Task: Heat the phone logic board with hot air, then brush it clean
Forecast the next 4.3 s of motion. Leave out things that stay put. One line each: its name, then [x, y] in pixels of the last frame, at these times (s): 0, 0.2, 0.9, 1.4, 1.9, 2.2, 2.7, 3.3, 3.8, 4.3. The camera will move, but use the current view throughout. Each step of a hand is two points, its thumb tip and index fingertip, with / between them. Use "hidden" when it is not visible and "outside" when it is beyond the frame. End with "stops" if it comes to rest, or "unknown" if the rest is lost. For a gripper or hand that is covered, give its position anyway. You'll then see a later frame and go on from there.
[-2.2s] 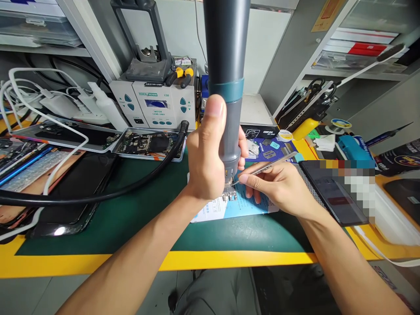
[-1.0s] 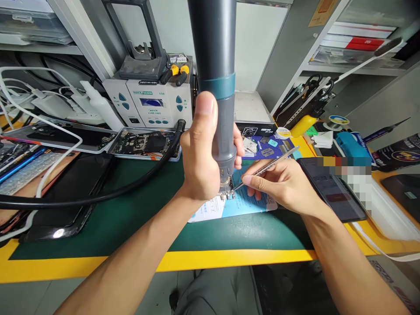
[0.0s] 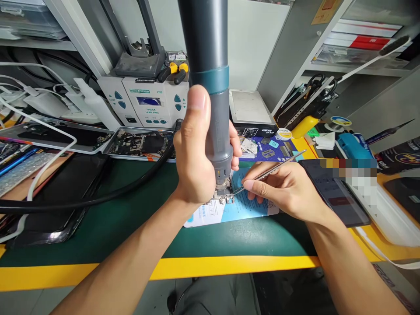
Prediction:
grey hot air gun: [211, 83] [213, 84] [208, 79] [161, 54] [108, 30] [102, 29] [99, 27] [107, 32] [96, 28] [101, 31]
metal tweezers: [270, 171] [272, 168] [267, 166] [271, 155] [228, 173] [238, 183] [275, 194] [268, 192] [258, 164] [244, 201]
phone logic board: [224, 196] [224, 196] [224, 196] [224, 196] [213, 188] [218, 193] [247, 186] [237, 182] [233, 187] [224, 193]
left hand: [200, 46]/[241, 142] [198, 47]/[242, 143] [165, 49]/[245, 141] [132, 29]/[215, 122] unknown
right hand: [231, 189]/[249, 197] [233, 186]/[249, 195] [229, 185]/[248, 196] [246, 164]/[244, 166] [225, 205]/[226, 184] [228, 213]/[251, 204] [254, 159]/[273, 199] [243, 156]/[249, 199] [238, 184]/[252, 199] [234, 209]/[238, 184]

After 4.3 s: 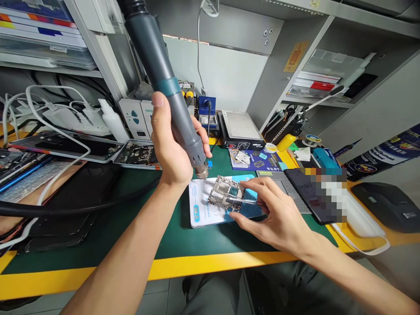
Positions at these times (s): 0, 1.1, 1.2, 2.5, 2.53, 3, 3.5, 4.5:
grey hot air gun: [168, 88] [168, 88] [167, 87] [203, 108] [203, 108] [198, 106] [177, 93] [161, 80]
metal tweezers: [243, 200] [240, 205] [240, 204] [287, 182] [287, 184] [297, 207] [225, 174] [251, 174]
left hand: [151, 68]/[202, 131] [145, 63]/[203, 131] [143, 65]/[203, 130] [190, 99]/[229, 148] [186, 101]/[229, 148] [193, 95]/[224, 145] [154, 72]/[205, 136] [134, 83]/[203, 135]
right hand: [235, 208]/[237, 186] [232, 209]/[237, 185] [230, 210]/[237, 187] [269, 176]/[264, 192] [265, 179]/[263, 195] [263, 198]/[254, 191] [220, 186]/[224, 182] [224, 185]/[243, 195]

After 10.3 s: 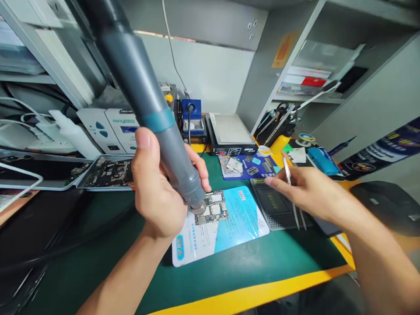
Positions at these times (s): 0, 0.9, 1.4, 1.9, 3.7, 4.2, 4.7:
grey hot air gun: [157, 123] [147, 139] [57, 113] [59, 118] [108, 136] [106, 134] [99, 134]
metal tweezers: [291, 186] [281, 198] [275, 205] stops
phone logic board: [212, 208] [212, 208] [213, 213] [212, 218] [215, 230] stops
left hand: [141, 113]/[202, 166] [150, 129]/[187, 162] unknown
right hand: [260, 177]/[278, 191] [226, 184]/[229, 171] [219, 225]/[217, 236] [219, 226]/[220, 245] unknown

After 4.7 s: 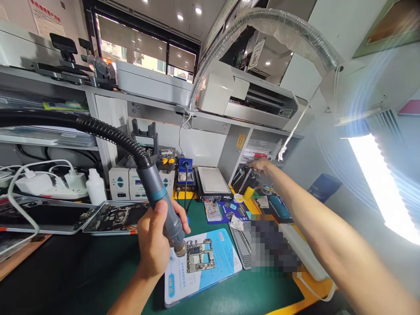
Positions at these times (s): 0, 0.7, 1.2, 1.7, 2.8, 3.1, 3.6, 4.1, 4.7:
grey hot air gun: [158, 196] [161, 197] [174, 203] [183, 208] stops
white toothbrush: hidden [272, 158] [288, 162] [224, 271] [221, 272] [222, 274] [222, 267] [223, 274] [221, 267]
left hand: [165, 197]/[181, 218] [167, 199]/[183, 220] [182, 203]/[192, 223] [194, 209]/[198, 229] stops
right hand: [243, 157]/[247, 157] [250, 162]/[255, 161] [269, 166]/[273, 161] [224, 273]/[227, 292] [228, 274]/[225, 286] [228, 273]/[233, 295] [226, 271]/[235, 294] [226, 274]/[234, 299] [227, 273]/[231, 294]

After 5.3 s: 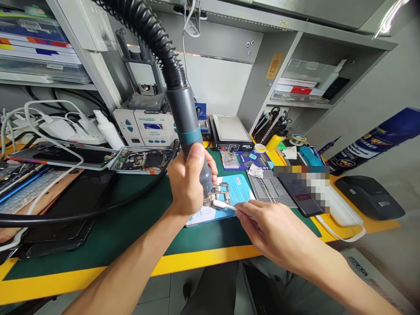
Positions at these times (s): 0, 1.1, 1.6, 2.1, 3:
grey hot air gun: [190, 137] [186, 134] [187, 135] [181, 133] [173, 129]
white toothbrush: [237, 210] [237, 213] [235, 213] [234, 204] [237, 196]
left hand: [210, 136]/[214, 169] [203, 134]/[210, 164] [199, 135]/[211, 165] [196, 131]/[206, 161] [185, 126]/[201, 156]
right hand: [243, 210]/[248, 228] [243, 212]/[250, 231] [240, 213]/[246, 232] [236, 202]/[239, 211] [240, 198]/[242, 209]

